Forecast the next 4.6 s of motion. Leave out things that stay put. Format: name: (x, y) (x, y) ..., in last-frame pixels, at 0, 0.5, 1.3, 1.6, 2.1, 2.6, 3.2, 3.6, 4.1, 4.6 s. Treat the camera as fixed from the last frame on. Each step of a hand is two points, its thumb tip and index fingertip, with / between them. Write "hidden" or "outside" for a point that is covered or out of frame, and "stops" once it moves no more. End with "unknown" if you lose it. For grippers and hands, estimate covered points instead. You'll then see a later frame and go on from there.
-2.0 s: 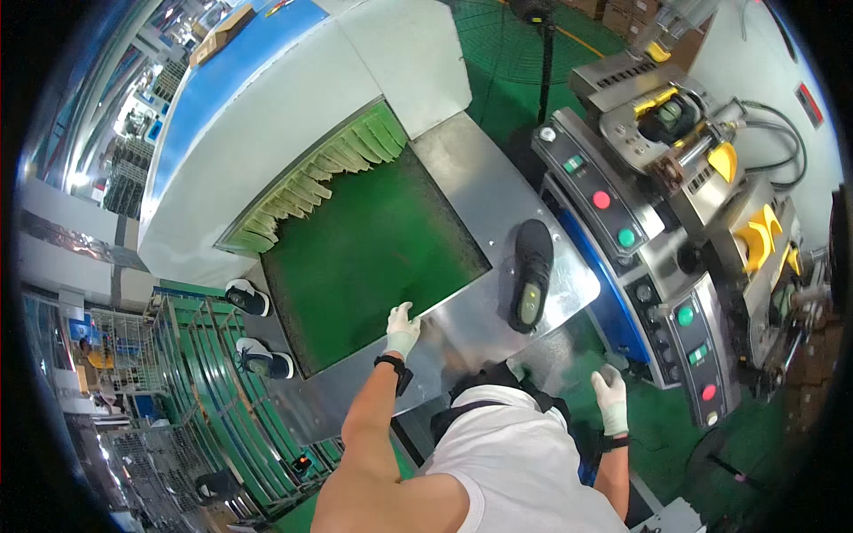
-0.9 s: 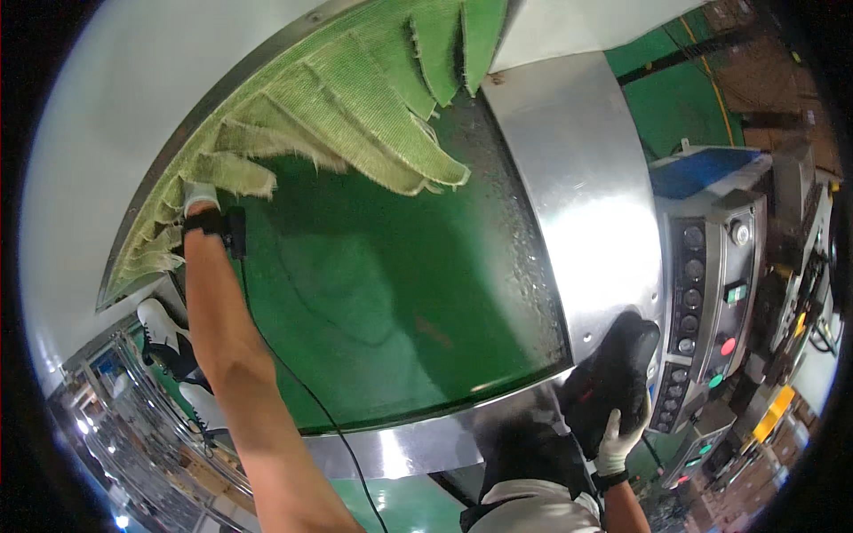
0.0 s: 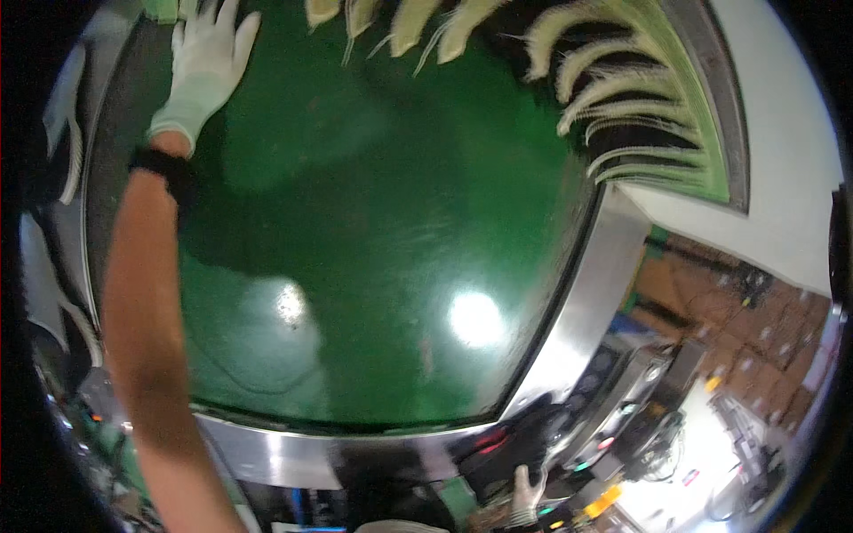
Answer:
black sneaker with green last: (513, 453) (514, 455) (513, 432) (512, 435) (516, 439) stops
black sneaker with green last: (667, 416) (667, 416) (667, 416) (667, 416) (667, 416) (667, 416) (667, 416) (664, 400) (684, 452) (473, 456)
left hand: (248, 22)/outside (251, 22)/outside (332, 248)/(337, 192) (419, 424)/(426, 390) (443, 523)/(448, 503) (520, 474)/(548, 457) (678, 428)/(689, 416) (658, 402)/(681, 380) (683, 449)/(706, 430) (461, 486)/(456, 476)
right hand: (520, 469)/(534, 461) (534, 464)/(542, 465) (499, 447)/(520, 444) (487, 461)/(511, 439) (491, 472)/(509, 438) (500, 501)/(505, 479) (580, 528)/(588, 504) (585, 526)/(590, 506) (575, 519)/(574, 496) (512, 469)/(525, 444)

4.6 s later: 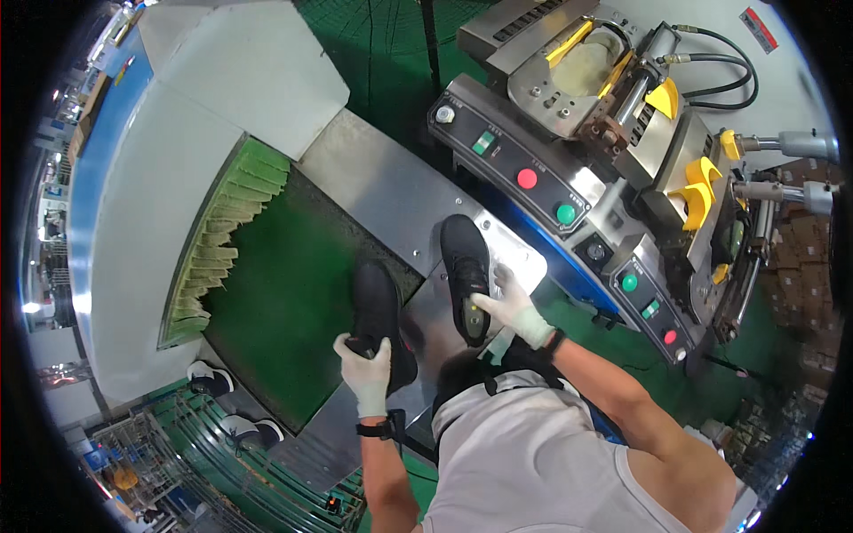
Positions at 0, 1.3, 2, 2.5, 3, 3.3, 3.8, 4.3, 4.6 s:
black sneaker with green last: (467, 274) (648, 432) outside outside outside outside outside hidden hidden
black sneaker with green last: (377, 320) (617, 392) (669, 503) (672, 502) (675, 505) (675, 505) (675, 505) hidden hidden
black sneaker with green last: (726, 233) (726, 233) (726, 233) (726, 233) (726, 233) (726, 233) (725, 228) (714, 235) (713, 244)
left hand: (384, 342)/(349, 336) (588, 414)/(601, 387) (663, 509)/(679, 492) (668, 507)/(681, 494) (667, 513)/(684, 502) (634, 404)/(638, 390) (469, 347)/(464, 334) (472, 381)/(464, 374) (493, 384)/(484, 381)
right hand: (475, 299)/(500, 266) (639, 465)/(647, 447) outside outside outside (666, 441)/(675, 427) (735, 238)/(739, 235) (718, 222)/(722, 228) (715, 220)/(715, 228)

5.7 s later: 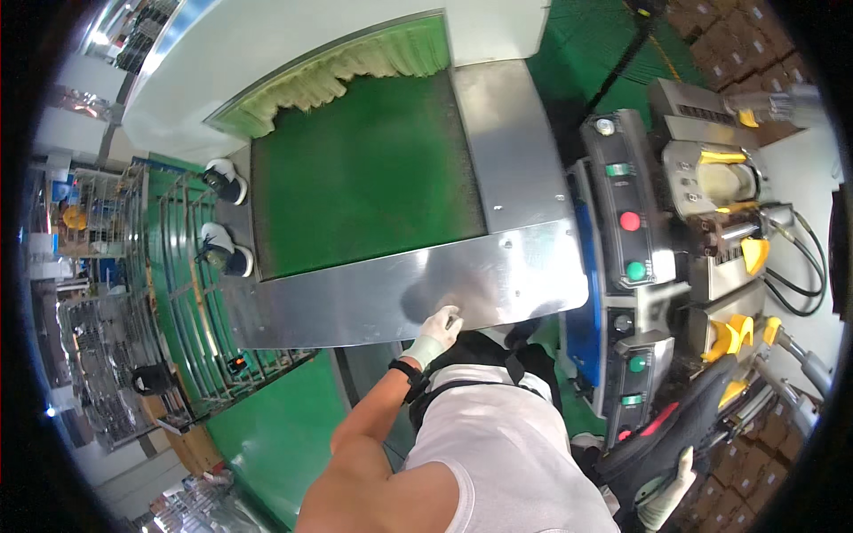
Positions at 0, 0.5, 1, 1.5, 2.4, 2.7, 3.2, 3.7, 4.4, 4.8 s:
black sneaker with green last: (662, 440) (506, 280) (475, 272) (482, 277) (473, 280) (474, 279) (474, 280) (474, 283) (482, 283) (508, 278)
left hand: (460, 319)/(456, 310) (413, 305)/(409, 288) (477, 308)/(479, 272) (467, 275)/(471, 261) (468, 257)/(471, 250) (473, 255)/(475, 250) (474, 257)/(475, 252) (472, 260)/(475, 254) (480, 270)/(482, 257) (270, 344)/(255, 339)
right hand: (693, 452)/(690, 435) (501, 288)/(518, 269) (497, 299)/(507, 274) (485, 290)/(485, 278) (482, 277)/(488, 268) (484, 271)/(490, 265) (486, 269)/(492, 264) (485, 272)/(487, 268) (494, 280)/(498, 270) (519, 278)/(523, 263)

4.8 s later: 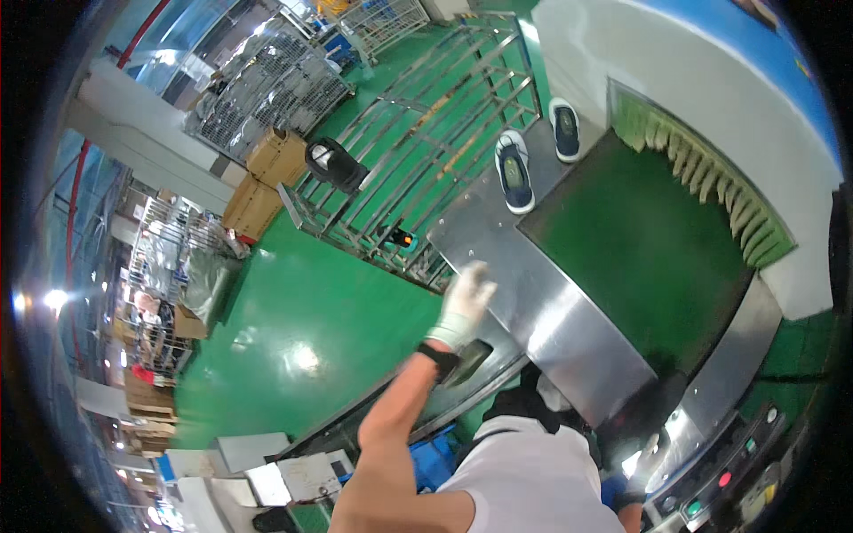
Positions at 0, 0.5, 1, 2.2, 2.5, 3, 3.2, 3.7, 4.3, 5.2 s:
black sneaker with green last: (642, 426) (652, 422) (645, 422) (656, 410) (656, 410) (656, 410) (650, 411) (646, 409) (636, 461) outside
black sneaker with white tongue label: (336, 164) (337, 175) (363, 157) (607, 386) (608, 386) (637, 377) (644, 347) (635, 340) (672, 386) outside
left hand: (494, 287)/(484, 267) (315, 154)/(309, 150) (329, 153)/(333, 141) (623, 360)/(627, 355) (623, 359)/(626, 355) (635, 353)/(638, 350) (626, 346)/(631, 344) (602, 396)/(597, 374) (609, 393)/(616, 379) outside
right hand: (655, 436)/(663, 429) (673, 436)/(679, 436) (649, 443)/(661, 440) (628, 374)/(625, 371) (627, 372)/(625, 370) (643, 401)/(658, 391) (642, 438)/(671, 439) (619, 423)/(646, 437) (635, 471)/(636, 467) outside/(276, 525)

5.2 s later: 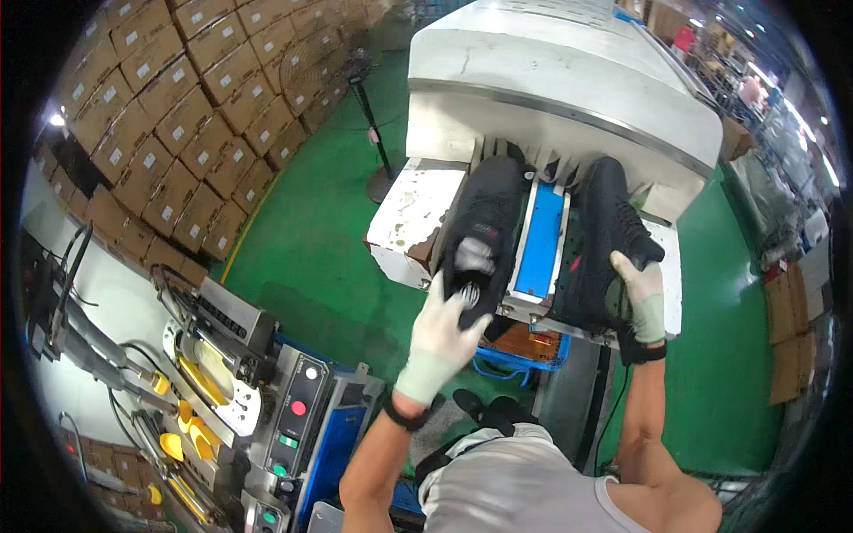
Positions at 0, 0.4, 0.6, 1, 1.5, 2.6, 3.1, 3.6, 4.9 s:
black sneaker with green last: (606, 247) (606, 226) (589, 233) (589, 233) (589, 233) hidden hidden hidden hidden
black sneaker with white tongue label: (480, 240) (497, 190) (473, 217) (473, 217) (473, 217) hidden hidden hidden hidden
yellow U-shaped pad: (203, 436) (203, 436) (203, 436) (203, 436) (204, 428) hidden hidden hidden (189, 341)
left hand: (485, 317)/(468, 305) (521, 223)/(501, 203) (481, 293)/(459, 262) outside/(366, 532) outside unknown
right hand: (617, 254)/(625, 241) (613, 190)/(620, 194) (599, 193)/(617, 176) (318, 448)/(312, 436) (210, 427)/(214, 411) (211, 338)/(212, 332) (225, 328)/(235, 330) (218, 335)/(229, 334) (191, 337)/(199, 341)

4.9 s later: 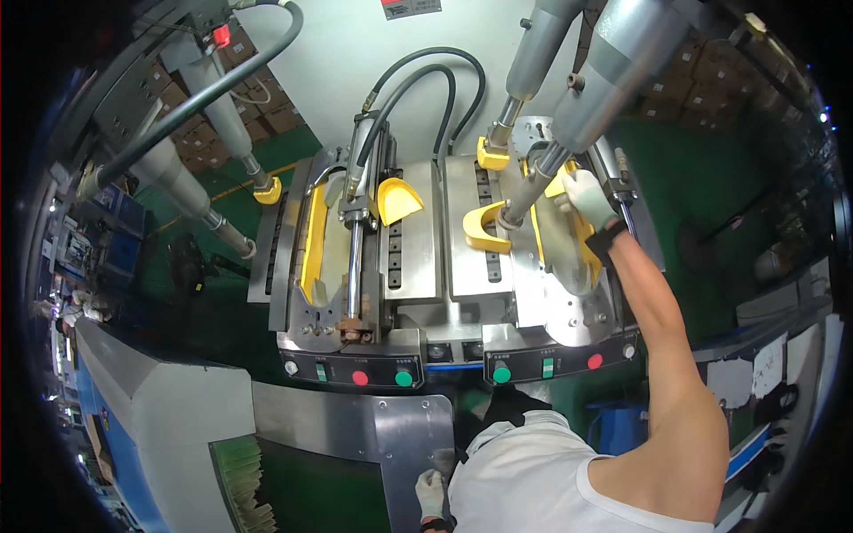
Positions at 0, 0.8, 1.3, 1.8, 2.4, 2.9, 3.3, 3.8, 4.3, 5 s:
yellow U-shaped pad: (558, 180) (298, 273) (336, 195) (349, 195) (346, 196) (348, 190) (332, 199) stops
yellow U-shaped pad: (484, 228) (484, 228) (484, 228) (484, 228) (484, 228) (484, 228) (484, 228) (484, 228) (466, 250) (547, 186)
left hand: (437, 475)/(435, 473) (406, 479)/(405, 476) (451, 508)/(453, 507) (409, 496)/(414, 494) (446, 492)/(449, 489) (431, 498)/(439, 498) (434, 498)/(435, 498) (423, 486)/(425, 484) (420, 475)/(420, 473) (417, 473)/(412, 472)
right hand: (559, 178)/(555, 187) (323, 252)/(325, 253) (331, 205)/(338, 203) (337, 219)/(345, 214) (339, 209)/(357, 203) (344, 196)/(350, 198) (312, 215)/(318, 216) (457, 287)/(453, 256) (471, 274)/(481, 268) (529, 193)/(528, 197)

